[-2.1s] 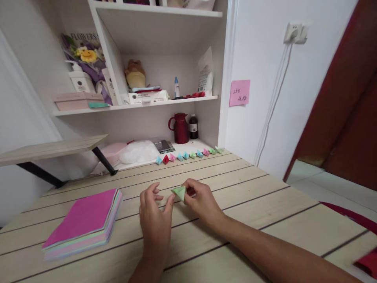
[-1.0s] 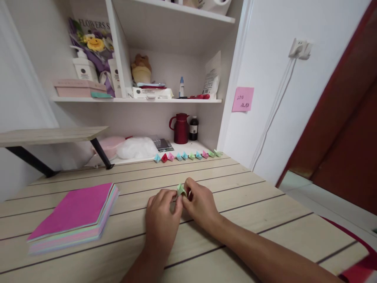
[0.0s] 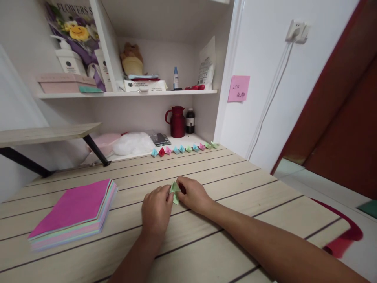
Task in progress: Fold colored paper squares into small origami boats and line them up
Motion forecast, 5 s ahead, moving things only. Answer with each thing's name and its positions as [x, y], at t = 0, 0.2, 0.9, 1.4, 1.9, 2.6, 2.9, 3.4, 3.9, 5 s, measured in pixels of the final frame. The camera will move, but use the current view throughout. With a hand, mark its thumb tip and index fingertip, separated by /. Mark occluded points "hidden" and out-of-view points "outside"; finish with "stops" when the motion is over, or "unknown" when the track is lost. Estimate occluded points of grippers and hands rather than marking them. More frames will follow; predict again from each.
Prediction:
light green folded origami paper: [175, 191] [177, 192] [177, 195] [177, 196] [179, 200] [182, 185] [175, 193] [179, 202] [178, 194] [181, 188]
left hand: [169, 194]/[172, 195] [170, 194]/[171, 201] [167, 199]/[172, 196] [170, 198]/[171, 205] [164, 188]/[162, 180] [177, 192]/[177, 189] [170, 194]/[171, 198] [152, 196]/[151, 188] [178, 203]/[171, 191] [171, 194]/[167, 187]
right hand: [179, 193]/[178, 191] [178, 192]/[178, 190] [184, 196]/[179, 192] [181, 197]/[179, 192] [178, 193]/[180, 191] [180, 185]/[183, 182] [179, 198]/[177, 192] [182, 204]/[184, 201] [183, 200]/[180, 194] [179, 189]/[180, 190]

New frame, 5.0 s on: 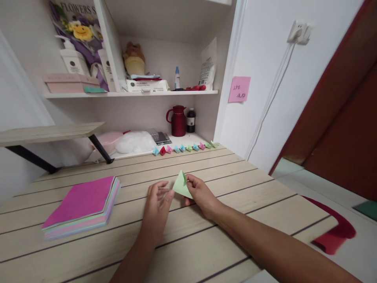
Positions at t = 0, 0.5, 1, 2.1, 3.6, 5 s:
light green folded origami paper: [181, 186] [173, 191] [180, 192] [178, 201] [177, 259] [180, 258]
left hand: [172, 191]/[168, 185] [172, 190]/[172, 195] [177, 193]/[178, 191] [173, 196]/[172, 199] [168, 259]/[171, 242] [170, 272]/[172, 263]
right hand: [179, 186]/[181, 187] [179, 185]/[173, 192] [177, 186]/[182, 191] [176, 199]/[181, 199] [183, 248]/[183, 253] [192, 255]/[185, 252]

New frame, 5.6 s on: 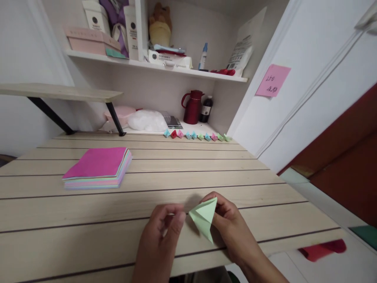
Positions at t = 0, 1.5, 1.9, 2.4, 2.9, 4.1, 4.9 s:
light green folded origami paper: [204, 217] [186, 236] [188, 235] [188, 241] [189, 242] [190, 242] [185, 243]
left hand: [183, 213]/[182, 210] [182, 246]/[182, 246] [178, 241]/[180, 231] [170, 247]/[179, 235] [171, 250]/[180, 237] [171, 253]/[181, 234] [178, 272]/[180, 239]
right hand: [197, 210]/[204, 212] [195, 229]/[191, 229] [197, 231]/[191, 229] [202, 238]/[189, 235] [203, 241]/[187, 229] [201, 244]/[186, 236] [197, 278]/[187, 238]

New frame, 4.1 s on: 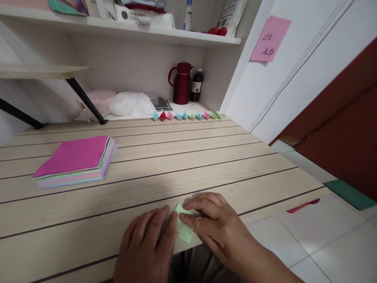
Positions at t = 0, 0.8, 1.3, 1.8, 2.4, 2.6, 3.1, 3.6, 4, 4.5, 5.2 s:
light green folded origami paper: [184, 223] [180, 223] [187, 216] [186, 241] [184, 234] [185, 232] [183, 233] [182, 232] [183, 231] [178, 232] [184, 233]
left hand: [165, 235]/[175, 216] [175, 250]/[174, 221] [165, 246]/[181, 215] [176, 255]/[183, 225] [170, 243]/[178, 229] [172, 241]/[174, 231] [170, 232]/[170, 229] [168, 227]/[166, 228] [169, 223]/[168, 224] [148, 227]/[146, 211] [163, 256]/[177, 222]
right hand: [195, 224]/[179, 218] [194, 253]/[180, 220] [202, 258]/[181, 238] [199, 247]/[183, 229] [195, 231]/[184, 225] [196, 229]/[186, 228] [191, 222]/[188, 225] [185, 217]/[192, 221] [186, 219]/[189, 212] [188, 223]/[176, 213] [203, 241]/[185, 224]

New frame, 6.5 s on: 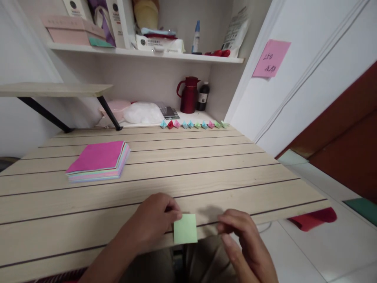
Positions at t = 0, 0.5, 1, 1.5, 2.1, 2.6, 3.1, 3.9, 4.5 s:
light green folded origami paper: [186, 229] [187, 229] [188, 230] [189, 226] [186, 218] [187, 218] [188, 219] [182, 218] [185, 218]
left hand: [179, 215]/[180, 222] [169, 203]/[179, 191] [177, 245]/[185, 233] [179, 240]/[186, 231] [182, 227]/[178, 231] [182, 222]/[177, 221] [178, 222]/[180, 218] [176, 241]/[194, 222] [169, 248]/[187, 222]
right hand: [227, 237]/[220, 220] [202, 237]/[191, 225] [202, 239]/[192, 225] [198, 236]/[193, 228] [193, 219]/[197, 223] [190, 217]/[199, 222] [190, 216]/[198, 221] [190, 217]/[196, 213] [203, 247]/[188, 223]

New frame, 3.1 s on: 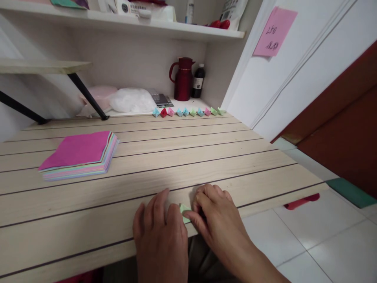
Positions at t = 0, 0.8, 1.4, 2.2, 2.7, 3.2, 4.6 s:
light green folded origami paper: [185, 213] [179, 213] [181, 213] [200, 259] [166, 132] [163, 133] [158, 136]
left hand: [174, 217]/[176, 213] [172, 239]/[192, 218] [165, 247]/[184, 216] unknown
right hand: [187, 209]/[196, 215] [187, 210]/[194, 206] [202, 241]/[185, 218] [205, 241]/[205, 254] [161, 136]/[171, 140] [162, 131]/[166, 141] [162, 134]/[162, 147]

